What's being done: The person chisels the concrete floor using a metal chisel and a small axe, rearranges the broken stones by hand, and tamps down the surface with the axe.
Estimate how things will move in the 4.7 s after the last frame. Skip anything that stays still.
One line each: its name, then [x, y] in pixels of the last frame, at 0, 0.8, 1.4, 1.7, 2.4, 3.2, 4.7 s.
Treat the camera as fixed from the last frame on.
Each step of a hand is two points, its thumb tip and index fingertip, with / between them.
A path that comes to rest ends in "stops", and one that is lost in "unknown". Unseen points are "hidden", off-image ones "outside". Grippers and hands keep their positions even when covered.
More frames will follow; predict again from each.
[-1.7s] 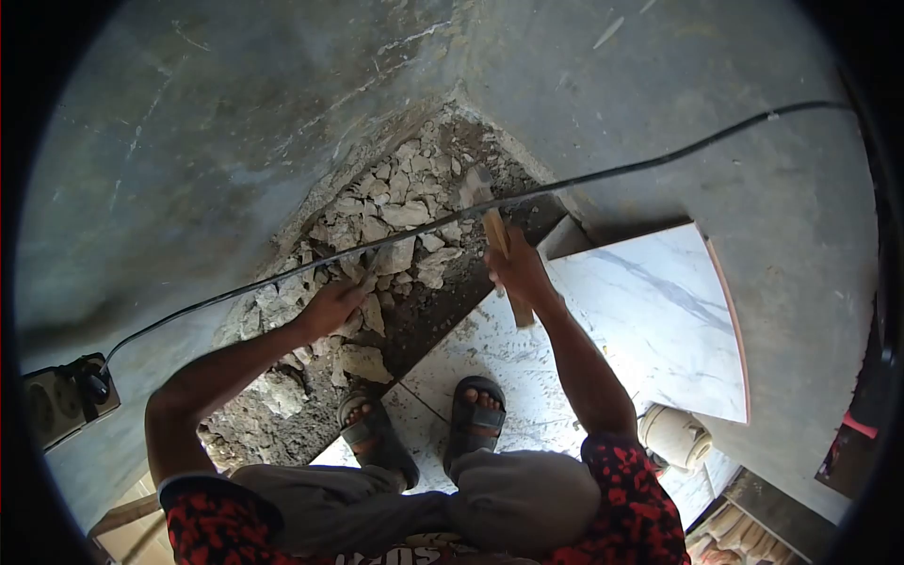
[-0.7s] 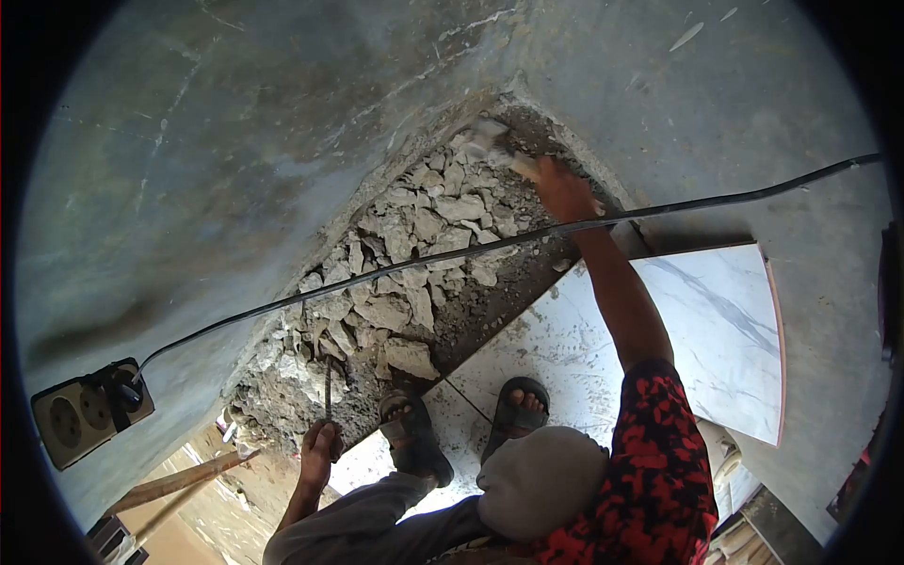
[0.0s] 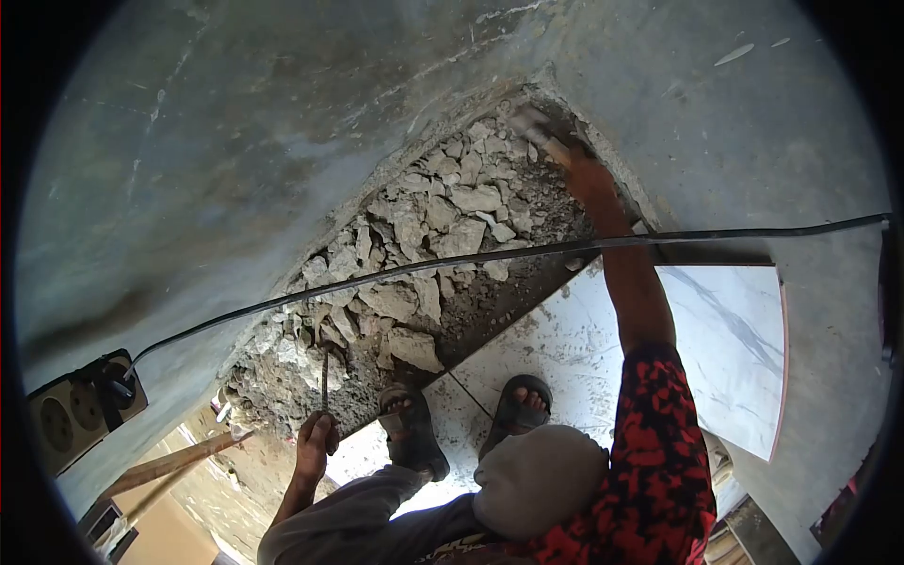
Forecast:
small axe with wooden handle: [554, 145] [536, 158] [547, 140] [547, 137] [605, 388] [600, 411] [600, 411]
metal chisel: [325, 384] [330, 380] [332, 382] [330, 385] [376, 364] [552, 322] [582, 158]
left hand: [324, 416]/[334, 425] [328, 418]/[336, 427] [331, 415]/[339, 425] [329, 418]/[339, 427] [361, 403]/[363, 411] [541, 378]/[531, 361] [337, 453]/[338, 442]
right hand: [565, 167]/[569, 151] [556, 177]/[559, 157] [556, 171]/[564, 157] [556, 167]/[565, 154] [593, 412]/[610, 412] [539, 339]/[530, 329] [578, 179]/[573, 168]

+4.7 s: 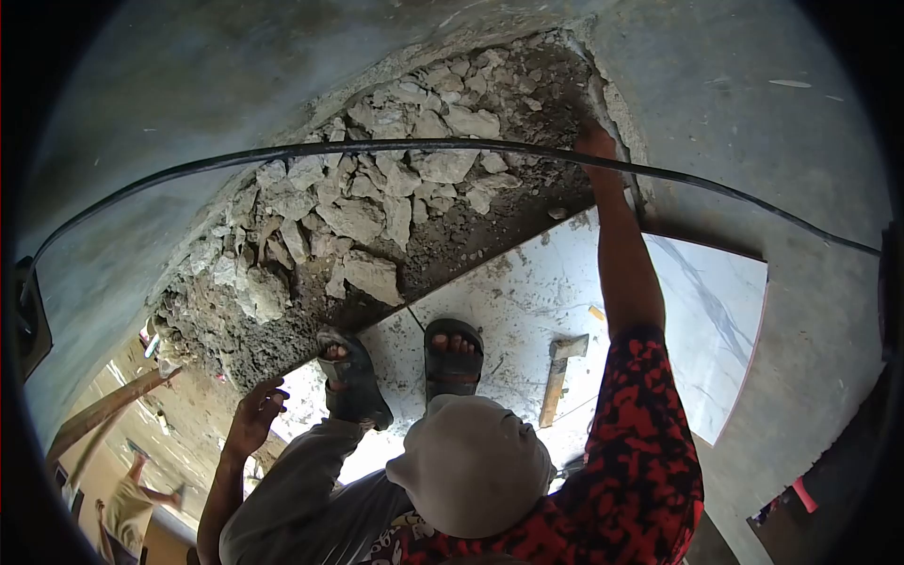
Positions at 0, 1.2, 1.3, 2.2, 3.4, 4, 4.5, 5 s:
metal chisel: [590, 113] hidden hidden [507, 358] stops
thick concrete chunk: [264, 292] [264, 292] [264, 292] [258, 305] [176, 311] [182, 321] stops
flat concrete shard: [371, 277] [371, 277] [371, 277] [371, 277] [374, 288] [258, 309] [179, 346] [172, 287]
left hand: [280, 398]/[281, 383] [281, 397]/[278, 381] [279, 403]/[275, 386] [278, 309]/[253, 265] [193, 310]/[168, 298] [198, 337]/[176, 326] [178, 365]/[167, 350] [182, 301]/[168, 292]
right hand: [582, 132]/[579, 120] [538, 132]/[533, 111] [580, 132]/[579, 114] [544, 326]/[556, 311] [377, 318]/[349, 286] [254, 343]/[245, 310] [268, 343]/[258, 316] [322, 313]/[311, 284]

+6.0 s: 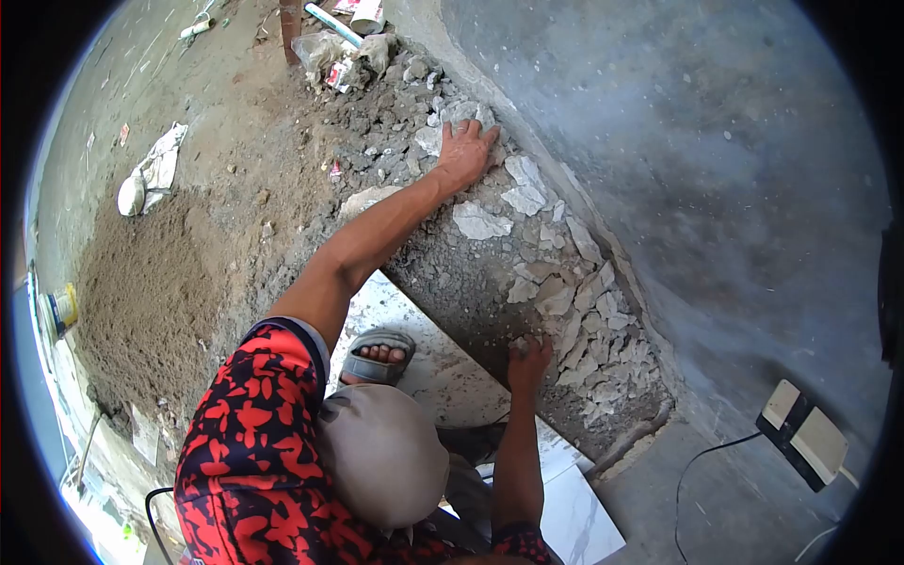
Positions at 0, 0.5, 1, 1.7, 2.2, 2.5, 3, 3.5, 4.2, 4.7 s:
flat concrete shard: [483, 121] [486, 142] stops
handful of concrete fragments: hidden hidden hidden hidden [612, 360] [611, 366] [583, 357] [569, 354] [541, 307] [257, 204]
left hand: [496, 159]/[494, 128] [484, 154]/[486, 129] [505, 234]/[519, 205] [553, 290]/[575, 268] [569, 310]/[585, 286] [569, 322]/[587, 303] [592, 365]/[593, 332] [579, 353]/[581, 327] [544, 322]/[551, 286] [235, 194]/[233, 175]
right hand: [512, 349]/[528, 337] [521, 328]/[537, 321] [563, 315]/[592, 310] [588, 318]/[609, 311] [607, 359]/[625, 370] [621, 368]/[641, 368] [587, 360]/[604, 361] [593, 350]/[593, 346] [538, 336]/[559, 322] [303, 252]/[346, 187]

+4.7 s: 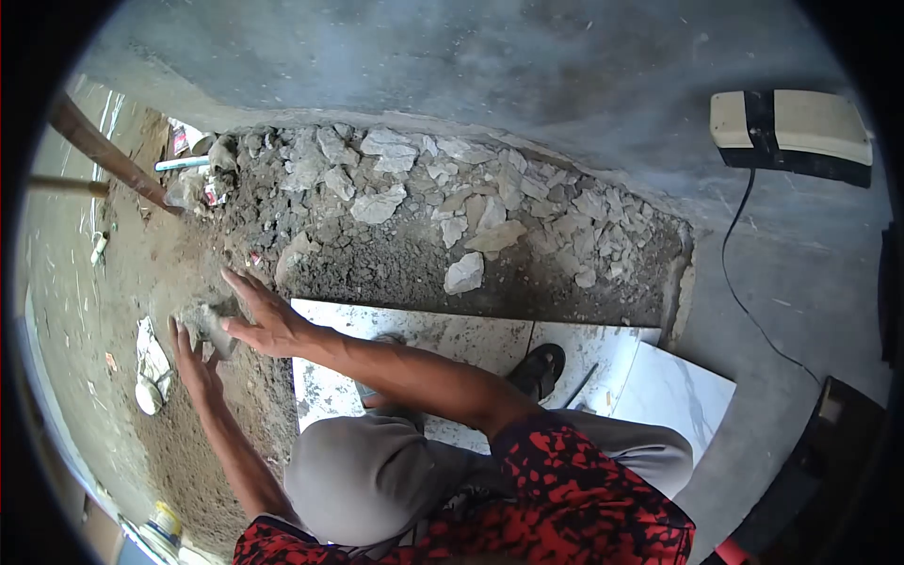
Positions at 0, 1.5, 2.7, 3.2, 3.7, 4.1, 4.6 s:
handful of concrete fragments: [209, 325] [206, 302] stops
handful of concrete fragments: [490, 226] [495, 220] [212, 271] stops
handful of small concrete pieces: hidden hidden [475, 249] [518, 192] [427, 254] [203, 303] [177, 317]
handful of small rubble: hidden hidden hidden hidden hidden [581, 214] [569, 201]
left hand: [180, 328]/[176, 319] [479, 261]/[483, 227] [460, 241]/[468, 208] [438, 205]/[431, 171] [427, 219]/[433, 213] [193, 295]/[194, 287] [322, 274]/[328, 264]
right hand: [229, 329]/[230, 268] [496, 221]/[519, 194] [471, 270]/[468, 243] [509, 208]/[528, 181] [444, 249]/[441, 226] [563, 212]/[583, 199] [555, 212]/[576, 189]

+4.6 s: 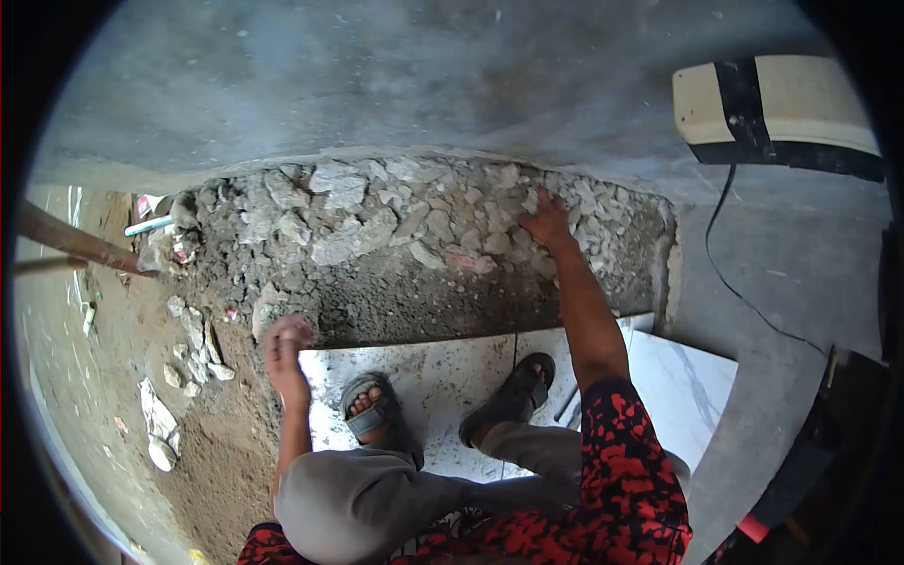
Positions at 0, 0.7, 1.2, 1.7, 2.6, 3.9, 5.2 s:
small axe with wooden handle: hidden hidden hidden [590, 434] [588, 441] [702, 290] [690, 255]
handful of small rubble: [534, 202] [455, 240] [456, 245] [276, 374] hidden hidden hidden
left hand: [287, 333]/[291, 321] [389, 297]/[397, 290] [391, 301]/[397, 293] [237, 367]/[261, 337] [243, 319]/[231, 286] [531, 482]/[517, 427] [504, 486]/[485, 428]
right hand: [521, 217]/[540, 188] [436, 264]/[453, 223] [448, 262]/[454, 241] [329, 430]/[310, 400] [564, 451]/[574, 449] [662, 286]/[662, 284] [643, 250]/[643, 248]

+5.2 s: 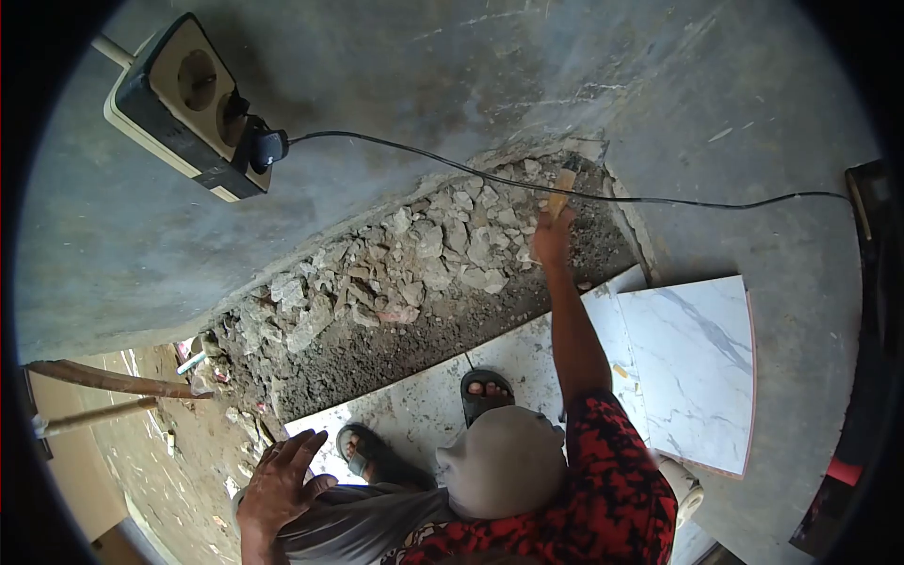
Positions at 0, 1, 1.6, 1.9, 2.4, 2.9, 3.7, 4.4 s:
small axe with wooden handle: [561, 192] [583, 241] [565, 254] [552, 274] [597, 251] [527, 262] [563, 264] [586, 268]
left hand: [339, 483]/[321, 437] [336, 495]/[315, 443] [339, 503]/[322, 451] [334, 498]/[316, 444] [326, 494]/[308, 443] [327, 484]/[307, 431] [334, 478]/[320, 426] [325, 497]/[310, 442]
right hand: [546, 213]/[554, 210] [575, 271]/[588, 266] [570, 278]/[575, 286] [558, 288]/[561, 294] [596, 286]/[612, 258] [531, 295]/[542, 256] [556, 299]/[573, 270] [575, 288]/[601, 271]

